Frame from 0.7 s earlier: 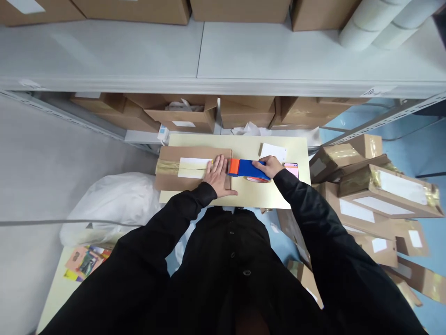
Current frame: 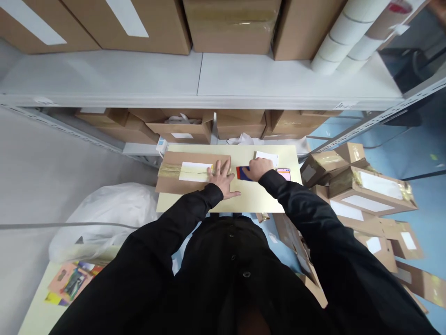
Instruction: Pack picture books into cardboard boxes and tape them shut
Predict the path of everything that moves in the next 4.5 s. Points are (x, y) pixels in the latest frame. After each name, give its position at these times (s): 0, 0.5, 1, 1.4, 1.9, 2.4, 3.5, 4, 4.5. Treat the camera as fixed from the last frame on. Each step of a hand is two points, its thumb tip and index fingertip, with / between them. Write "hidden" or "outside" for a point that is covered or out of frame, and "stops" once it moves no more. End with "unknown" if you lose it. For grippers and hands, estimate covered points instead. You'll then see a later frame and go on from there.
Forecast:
brown cardboard box with white labels: (194, 173) (193, 179) (197, 179) (197, 180) (197, 178) (197, 177) (197, 178) (198, 174) (204, 170)
blue and orange tape dispenser: (246, 173) (266, 175) (261, 182) (255, 182) (259, 180) (259, 180) (259, 180) (261, 183) (257, 183)
left hand: (240, 193)/(234, 177) (215, 193)/(202, 167) (173, 187)/(156, 182) (164, 195)/(167, 189) (166, 207)/(167, 189) (164, 203)/(169, 187) (174, 173)/(170, 157) (227, 202)/(237, 181) (239, 167)/(237, 164)
right hand: (241, 169)/(250, 168) (273, 183)/(274, 181) (254, 193)/(259, 188) (251, 191)/(255, 181) (228, 201)/(234, 171) (229, 199)/(232, 172) (232, 173)/(236, 166) (248, 191)/(256, 188) (266, 191)/(263, 189)

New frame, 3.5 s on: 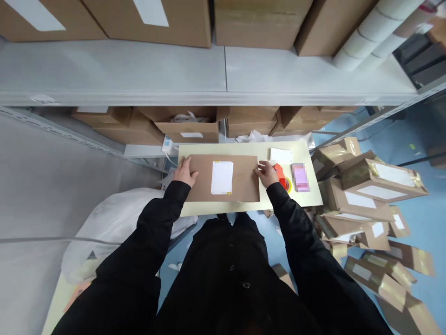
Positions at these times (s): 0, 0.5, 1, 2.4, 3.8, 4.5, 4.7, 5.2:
brown cardboard box with white labels: (222, 178) (223, 174) (230, 170) (241, 177) (233, 175) (236, 165) (238, 171) (242, 179)
blue and orange tape dispenser: (281, 177) (278, 179) (278, 179) (274, 190) (253, 195) (255, 190) (255, 179) (257, 177)
left hand: (199, 174)/(192, 158) (257, 200)/(262, 178) (265, 165)/(261, 162) (259, 168)/(255, 164) (238, 171)/(237, 162) (243, 162)/(246, 145) (240, 158)/(239, 141) (244, 164)/(241, 160)
right hand: (257, 171)/(259, 164) (268, 188)/(275, 185) (289, 186)/(286, 185) (281, 184)/(275, 192) (261, 189)/(253, 189) (263, 181)/(256, 184) (260, 168)/(257, 172) (263, 166)/(260, 170)

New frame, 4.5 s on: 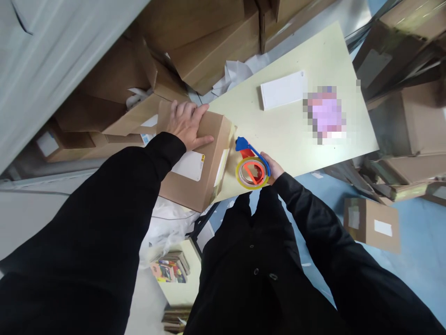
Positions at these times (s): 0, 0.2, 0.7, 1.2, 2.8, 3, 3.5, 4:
brown cardboard box with white labels: (193, 156) (201, 165) (210, 174) (199, 169) (199, 151) (198, 151) stops
blue and orange tape dispenser: (252, 164) (247, 148) (248, 145) (253, 167) (248, 144) (250, 153) (254, 158) hidden
left hand: (212, 138)/(206, 106) (204, 135)/(190, 107) (214, 143)/(211, 135) (204, 143)/(202, 135) (217, 143)/(215, 110) (215, 142)/(212, 112) (201, 123)/(182, 96) (218, 139)/(210, 103)
right hand: (259, 148)/(249, 157) (249, 129)/(246, 139) (252, 126)/(249, 135) (249, 150)/(248, 158) (252, 129)/(246, 141) (257, 141)/(250, 150) (265, 148)/(255, 152) unknown

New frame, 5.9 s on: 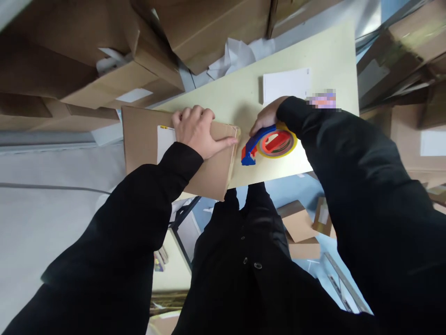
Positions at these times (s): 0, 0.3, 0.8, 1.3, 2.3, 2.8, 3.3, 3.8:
brown cardboard box with white labels: (180, 152) (152, 171) (146, 186) (121, 214) (124, 239) (133, 225) (99, 256) (60, 251)
blue and orange tape dispenser: (268, 143) (271, 136) (276, 140) (277, 145) stops
left hand: (229, 140)/(213, 122) (218, 135)/(203, 103) (167, 156)/(131, 137) (158, 202)/(156, 185) (153, 184)/(142, 170) (154, 176)/(140, 160) (153, 187)/(152, 178) (174, 163)/(162, 147)
right hand: (242, 129)/(252, 126) (280, 135)/(284, 135) (270, 163)/(274, 144) (237, 179)/(230, 154) (232, 164)/(242, 140) (237, 153)/(246, 130) (237, 160)/(240, 147) (274, 134)/(274, 123)

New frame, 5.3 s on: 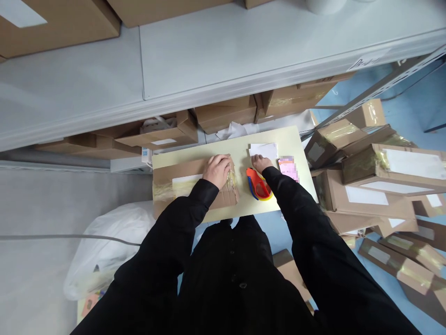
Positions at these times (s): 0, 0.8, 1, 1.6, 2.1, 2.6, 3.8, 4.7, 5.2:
brown cardboard box with white labels: (194, 186) (186, 194) stops
white shipping label: (263, 152) (263, 152) (255, 149) (258, 153) (244, 128) (233, 169) (125, 271) (76, 303) (78, 305)
left hand: (228, 166)/(232, 163) (253, 148)/(258, 143) (248, 141)/(252, 137) (265, 146)/(262, 151) (248, 118)/(247, 122) (222, 171)/(220, 161) (108, 306)/(127, 289) (105, 316)/(117, 315) (108, 322)/(121, 320)
right hand: (257, 161)/(253, 161) (264, 156)/(266, 144) (267, 153)/(264, 152) (265, 151)/(265, 151) (273, 145)/(271, 144) (241, 165)/(244, 149) (159, 290)/(138, 293) (101, 330)/(98, 319) (115, 326)/(97, 320)

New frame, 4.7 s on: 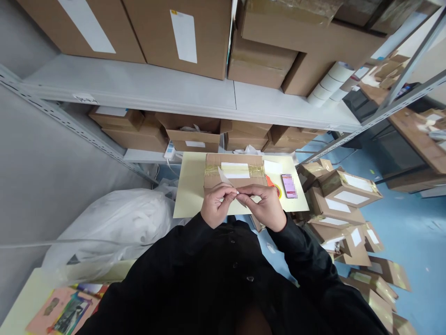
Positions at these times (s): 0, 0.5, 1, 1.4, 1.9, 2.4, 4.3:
white shipping label: (226, 180) (225, 182) (223, 180) (223, 179) (219, 180) (239, 191) (261, 170)
right hand: (237, 198)/(233, 194) (244, 198)/(234, 193) (241, 199)/(234, 194) (242, 200)/(235, 195) (240, 200)/(234, 195) (240, 202)/(240, 196) (273, 171)/(271, 176)

